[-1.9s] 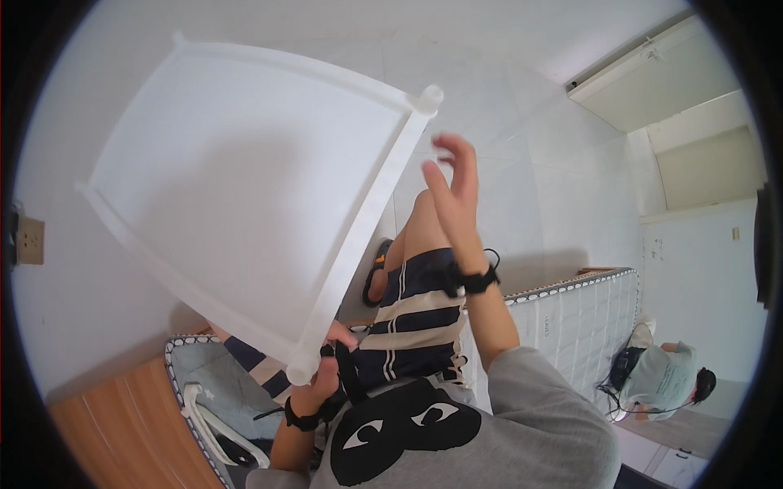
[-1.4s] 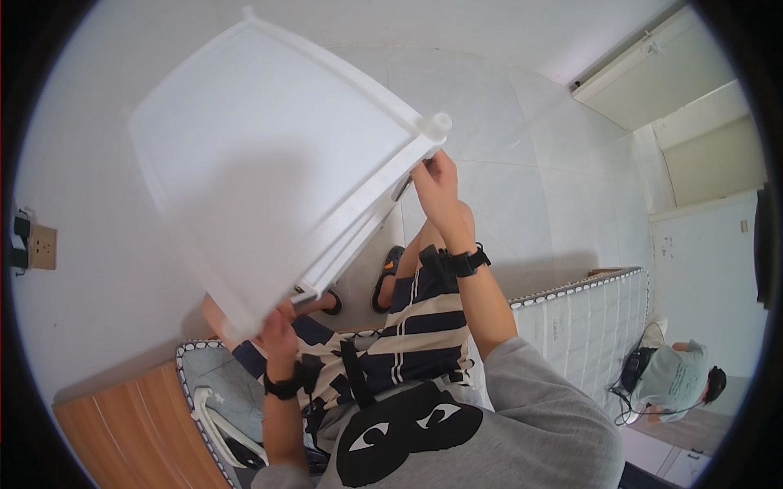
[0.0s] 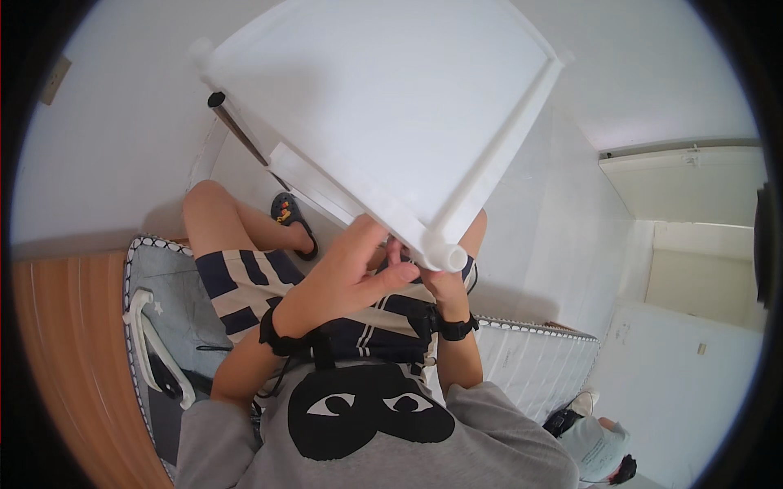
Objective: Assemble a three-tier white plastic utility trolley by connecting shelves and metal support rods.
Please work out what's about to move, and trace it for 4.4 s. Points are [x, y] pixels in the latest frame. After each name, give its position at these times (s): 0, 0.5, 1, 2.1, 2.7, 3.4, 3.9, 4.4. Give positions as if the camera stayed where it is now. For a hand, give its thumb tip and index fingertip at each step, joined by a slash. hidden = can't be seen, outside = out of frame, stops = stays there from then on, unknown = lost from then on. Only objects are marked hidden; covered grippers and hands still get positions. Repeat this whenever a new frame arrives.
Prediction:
white plastic shelf tray: [385, 110] [398, 142] [396, 144] [398, 159] [405, 151] [383, 90] [395, 82] [414, 35]
white trolley frame with metal rods: [318, 189] [267, 147] [258, 155] [246, 168] [296, 214] [440, 195] stops
left hand: [409, 269]/[408, 231] [410, 321]/[402, 278] [411, 316]/[405, 286] [419, 349]/[406, 288] [442, 335]/[416, 266] [235, 286]/[289, 230] [204, 233]/[266, 199] [253, 203]/[315, 183]
right hand: [440, 269]/[397, 238] [381, 316]/[364, 277] [380, 313]/[369, 277] [402, 338]/[378, 302] [390, 316]/[373, 294] [530, 177]/[535, 171] [549, 126]/[574, 108] [450, 286]/[418, 246]

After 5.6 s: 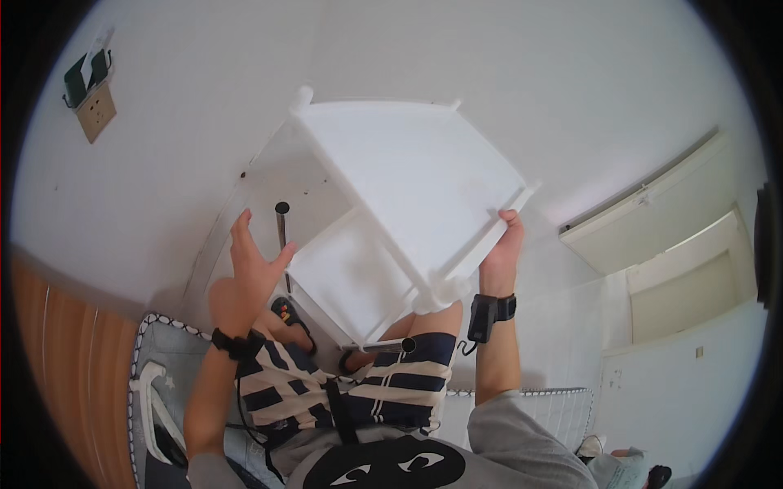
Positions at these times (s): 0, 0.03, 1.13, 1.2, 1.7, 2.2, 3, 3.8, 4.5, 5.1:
white plastic shelf tray: [418, 183] [419, 188] [419, 194] [420, 194] [632, 112] [543, 183] [602, 255] [571, 261] [416, 342] [425, 349]
white trolley frame with metal rods: [349, 275] [349, 275] [351, 279] [352, 279] [375, 264] [377, 267] [407, 273] [369, 203] [356, 188] [356, 188]
chrome metal support rod: hidden hidden hidden hidden outside [428, 122] [731, 171] [622, 150] [368, 196] [489, 291]
left hand: [279, 231]/[264, 226] [280, 223]/[265, 218] [302, 218]/[290, 241] [302, 218]/[290, 240] [305, 216]/[295, 234] [303, 240]/[290, 212] [331, 307]/[325, 270] [351, 227]/[339, 206] [342, 270]/[336, 247] [408, 309]/[407, 288]
right hand: [503, 214]/[489, 193] [501, 216]/[488, 195] [511, 219]/[491, 194] [514, 219]/[497, 195] [661, 168]/[644, 136] [547, 236]/[535, 220] [625, 344]/[622, 317] [539, 342]/[548, 338] [458, 382]/[454, 370] [541, 353]/[554, 329]

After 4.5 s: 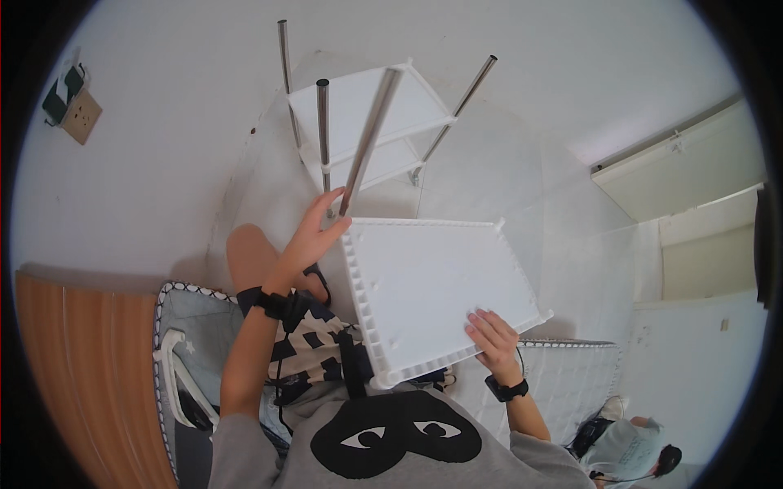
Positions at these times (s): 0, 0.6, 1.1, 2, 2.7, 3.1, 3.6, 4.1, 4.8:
white plastic shelf tray: [434, 291] [435, 302] [453, 317] [455, 324] [437, 315] [442, 302] [412, 303] [412, 303] [405, 293]
chrome metal support rod: [369, 137] [500, 236] [532, 297] [537, 309] [550, 225] [445, 235] [383, 255] [336, 312] [161, 388]
left hand: [345, 218]/[339, 195] [411, 259]/[410, 234] [466, 305]/[474, 282] [465, 308]/[472, 287] [417, 285]/[434, 280] [359, 253]/[366, 247] [336, 294]/[311, 248] [317, 292]/[309, 274] [165, 419]/[163, 422]
right hand: [476, 338]/[470, 325] [564, 314]/[580, 289] [593, 313]/[602, 297] [594, 326]/[602, 324] [541, 255]/[546, 274] [456, 281]/[458, 284] [422, 291]/[423, 283] [388, 311]/[388, 293] [418, 317]/[405, 279]

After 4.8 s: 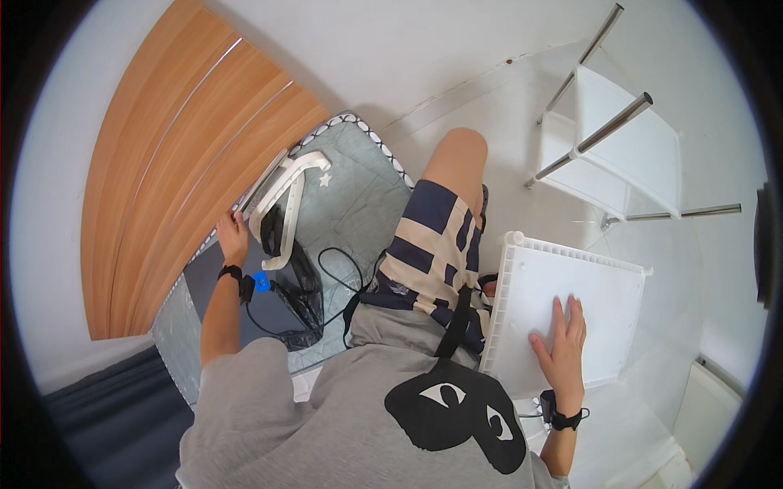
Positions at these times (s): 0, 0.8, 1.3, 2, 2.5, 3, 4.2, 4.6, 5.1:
white plastic shelf tray: [565, 318] [566, 314] [584, 316] [526, 274] [395, 243] [287, 205] [273, 236] [280, 245] [270, 247]
chrome metal support rod: [259, 187] hidden hidden [270, 204] hidden hidden hidden hidden hidden
left hand: [238, 213]/[233, 213] [324, 186]/[323, 176] [508, 254]/[519, 232] [397, 266]/[399, 226] [269, 231]/[258, 205] [151, 233]/[155, 212] [189, 245]/[195, 249] [187, 251]/[194, 257] [196, 293]/[211, 291]
right hand: [538, 338]/[562, 302] [532, 340]/[558, 306] [526, 353]/[556, 331] [582, 342]/[591, 319] [508, 285]/[504, 256] [461, 304]/[452, 287] [460, 297]/[457, 293] [334, 280]/[355, 275] [306, 257]/[305, 262]

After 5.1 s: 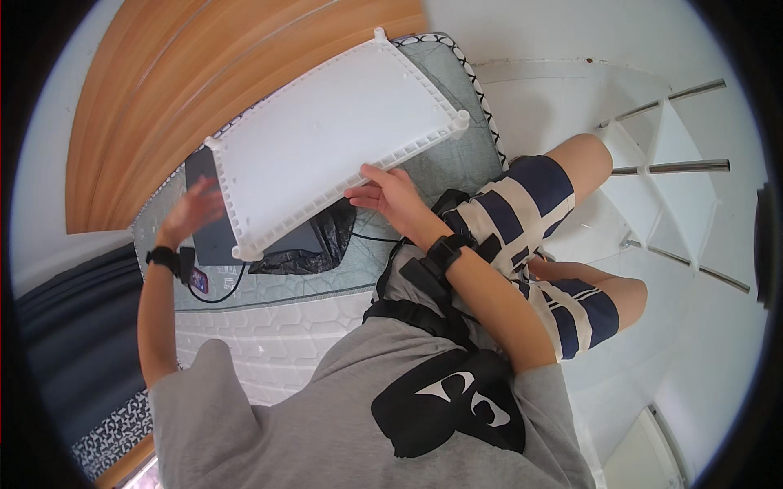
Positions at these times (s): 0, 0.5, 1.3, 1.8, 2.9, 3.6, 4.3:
white plastic shelf tray: [333, 141] [319, 121] [333, 132] [395, 118] stops
white trolley frame with metal rods: [661, 181] [661, 181] [661, 181] [661, 181] [631, 204] [634, 212] [622, 202]
left hand: [203, 183]/[221, 184] [311, 311]/[325, 299] [296, 328]/[293, 328] [517, 243]/[523, 235] [608, 187]/[623, 167] [655, 201]/[637, 197] [630, 233]/[615, 229]
right hand: [368, 166]/[360, 171] [343, 152]/[334, 162] [329, 195]/[332, 200] [688, 183]/[689, 187] [663, 305]/[657, 309] [676, 318]/[673, 323] [670, 326]/[675, 316]

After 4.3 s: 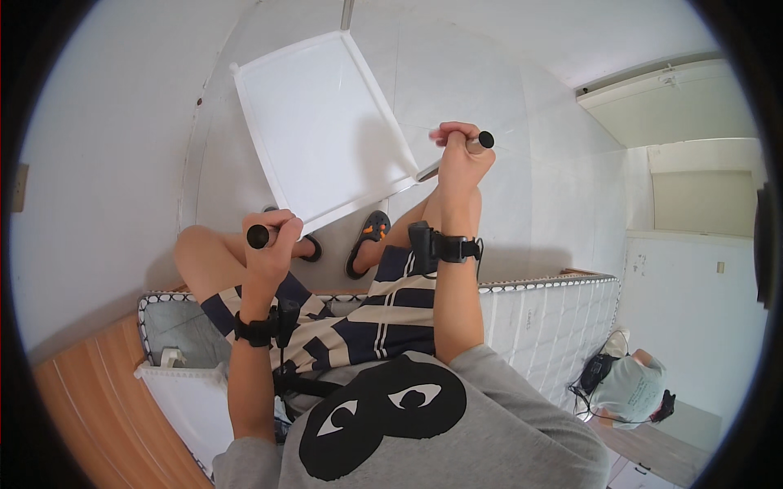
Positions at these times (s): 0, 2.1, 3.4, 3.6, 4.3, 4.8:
white trolley frame with metal rods: [324, 128] [333, 126] [338, 122] [337, 125] [343, 125] [345, 125]
left hand: [297, 222]/[291, 241] [305, 224]/[288, 240] [311, 218]/[299, 234] [309, 217]/[289, 234] [319, 218]/[295, 231] [343, 223]/[322, 230]
right hand: [459, 131]/[448, 122] [484, 153]/[533, 163] [486, 151]/[513, 156] [482, 159]/[527, 173] [494, 157]/[516, 161] [503, 154]/[527, 139]

